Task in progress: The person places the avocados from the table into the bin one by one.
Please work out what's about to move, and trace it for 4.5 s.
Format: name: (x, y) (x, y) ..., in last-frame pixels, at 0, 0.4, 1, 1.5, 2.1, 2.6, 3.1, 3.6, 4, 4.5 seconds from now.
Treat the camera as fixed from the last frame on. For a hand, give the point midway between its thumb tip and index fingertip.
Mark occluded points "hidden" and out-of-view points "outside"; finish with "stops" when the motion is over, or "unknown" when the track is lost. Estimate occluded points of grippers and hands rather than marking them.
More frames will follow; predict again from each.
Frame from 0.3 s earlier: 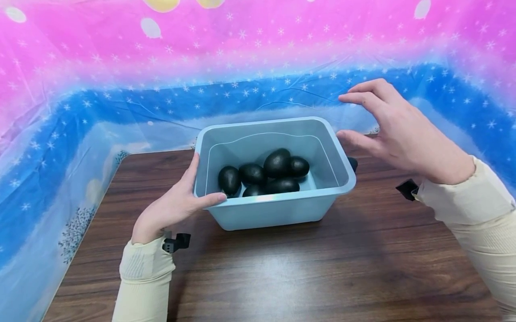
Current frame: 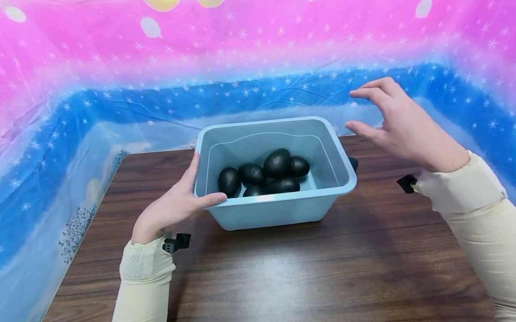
dark green avocado: (353, 165) (353, 165) (353, 165) (351, 161) (352, 163) (353, 161) (359, 149) (361, 132) (351, 128) (334, 134)
right hand: (341, 113) (343, 124) (332, 153) (331, 163) (334, 168) (337, 163) (343, 149) (344, 130) (336, 128) (322, 135)

